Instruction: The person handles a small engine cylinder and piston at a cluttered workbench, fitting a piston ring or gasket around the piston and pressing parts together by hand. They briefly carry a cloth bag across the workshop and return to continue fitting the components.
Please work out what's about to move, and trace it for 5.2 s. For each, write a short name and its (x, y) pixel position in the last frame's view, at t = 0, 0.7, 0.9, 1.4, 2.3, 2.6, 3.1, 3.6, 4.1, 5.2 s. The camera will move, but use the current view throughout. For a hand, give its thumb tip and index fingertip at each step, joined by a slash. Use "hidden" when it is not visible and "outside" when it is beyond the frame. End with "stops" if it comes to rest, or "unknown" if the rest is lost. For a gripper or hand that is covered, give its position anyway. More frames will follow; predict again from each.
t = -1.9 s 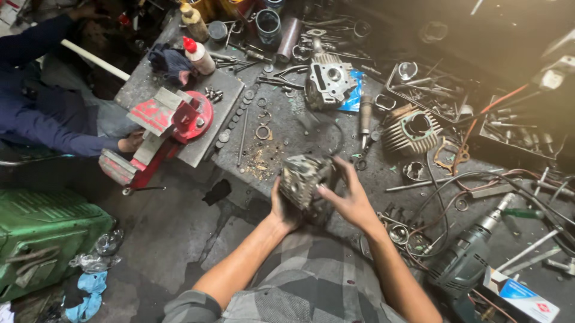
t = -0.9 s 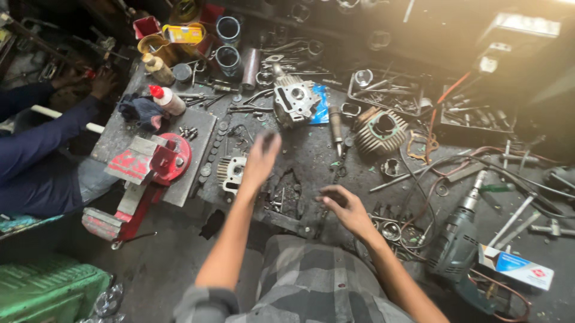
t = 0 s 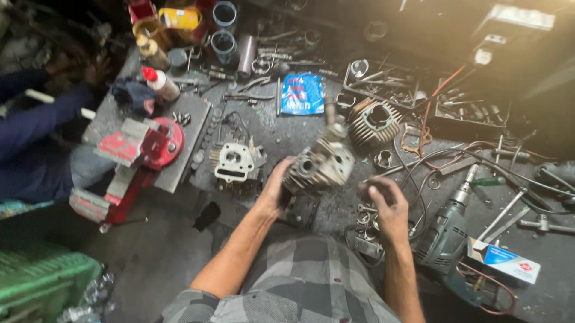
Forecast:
cylinder head with yellow gasket and intake pipe: (321, 166) (336, 202) (327, 197) (326, 195) (314, 174) (315, 177) (323, 200) (326, 199) (324, 200) (341, 179)
left hand: (291, 158)/(304, 160) (302, 192)/(312, 221) (302, 196)/(312, 222) (301, 195)/(316, 215) (315, 201)/(288, 178) (323, 203)/(288, 167) (316, 221)/(311, 178) (317, 225)/(315, 177) (318, 227)/(314, 179) (335, 198)/(342, 179)
right hand: (372, 189)/(371, 177) (367, 188)/(349, 183) (362, 195)/(345, 193) (358, 192)/(344, 188) (323, 196)/(307, 198) (332, 211)/(321, 207) (358, 212)/(352, 206) (335, 194)/(341, 182) (338, 194)/(347, 180) (349, 195)/(355, 173)

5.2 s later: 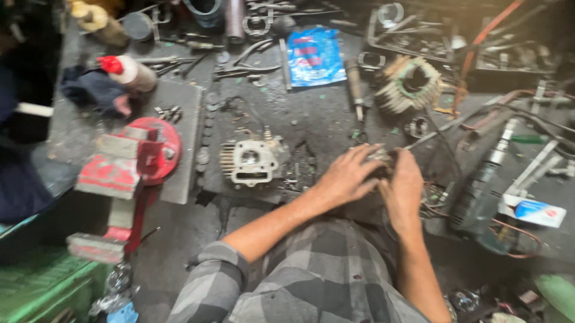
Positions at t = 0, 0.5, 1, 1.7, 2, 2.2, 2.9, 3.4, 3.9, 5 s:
cylinder head with yellow gasket and intake pipe: (379, 161) (380, 174) (379, 174) (373, 172) (373, 173) (372, 172) (371, 175) (373, 175) (368, 173) (369, 169)
left hand: (375, 184)/(382, 163) (380, 174)/(385, 157) (375, 164)/(378, 156) (371, 162)/(376, 155) (373, 161)/(376, 155) (377, 162)/(378, 155) (377, 159)/(387, 148) (372, 158)/(380, 145) (360, 152)/(363, 140) (366, 158)/(367, 143)
right hand: (389, 177)/(394, 153) (422, 172)/(430, 153) (410, 184)/(409, 175) (384, 174)/(391, 167) (384, 175)/(387, 169) (384, 175)/(386, 169) (382, 171)/(393, 160) (383, 166)/(385, 154) (377, 162)/(381, 158) (373, 164)/(378, 155)

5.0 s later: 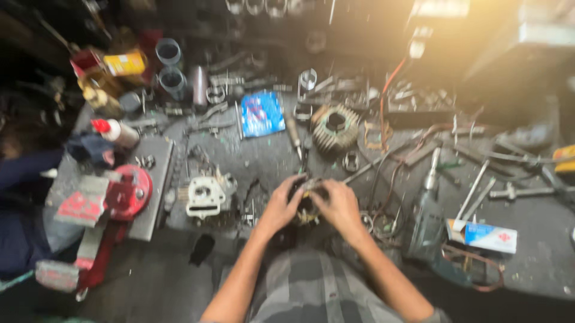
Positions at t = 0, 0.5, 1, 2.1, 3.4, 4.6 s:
cylinder head with yellow gasket and intake pipe: (308, 201) (307, 192) (309, 184) (311, 198) (305, 198) (303, 200)
cloth bag with red trim: hidden outside outside outside outside (133, 42)
left hand: (301, 190)/(303, 178) (304, 178)/(309, 170) (310, 186)/(320, 177) (302, 196)/(302, 183) outside outside
right hand: (313, 196)/(317, 188) (304, 190)/(311, 179) (302, 185)/(309, 181) (338, 177)/(343, 164) (330, 193)/(329, 183) (329, 214)/(322, 206)

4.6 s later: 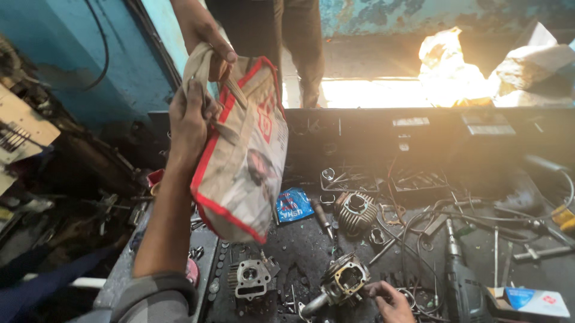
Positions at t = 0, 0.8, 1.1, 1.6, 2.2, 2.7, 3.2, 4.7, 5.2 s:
cloth bag with red trim: (243, 153) outside outside outside outside outside outside outside outside
left hand: (193, 80)/(205, 94) outside outside unknown
right hand: (371, 292)/(363, 283) (345, 282)/(343, 283) outside outside unknown

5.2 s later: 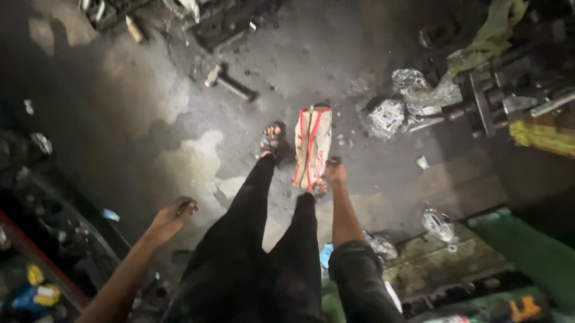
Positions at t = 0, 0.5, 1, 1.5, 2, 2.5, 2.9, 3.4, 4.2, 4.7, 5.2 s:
left hand: (213, 186)/(216, 182) (221, 291)/(214, 279) outside outside outside outside outside outside outside outside outside
right hand: (309, 142)/(316, 140) (362, 234)/(359, 236) (225, 290)/(230, 284) unknown

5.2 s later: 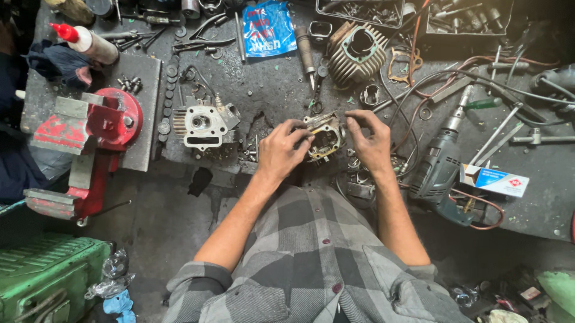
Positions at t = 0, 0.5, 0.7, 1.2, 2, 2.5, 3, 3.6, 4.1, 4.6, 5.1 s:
small metal piston: (371, 163) (371, 163) (371, 163) (371, 163) (371, 163) (371, 163) (371, 163) (371, 163) (371, 163) (382, 164) (441, 98)
left hand: (311, 138)/(307, 134) (311, 139)/(307, 130) (306, 138)/(308, 128) (310, 132)/(312, 123) (293, 118)/(302, 112) (266, 103)/(263, 90) (283, 126)/(282, 116) (290, 137)/(290, 128) (306, 127)/(307, 117) (305, 133)/(306, 122) (301, 135)/(300, 124)
right hand: (348, 120)/(349, 113) (340, 122)/(339, 114) (336, 124)/(336, 116) (330, 128)/(330, 120) (317, 138)/(322, 128) (371, 89)/(374, 83) (318, 86)/(322, 80) (403, 125)/(402, 119) (363, 179)/(369, 152) (374, 176)/(379, 151) (442, 124)/(463, 109)

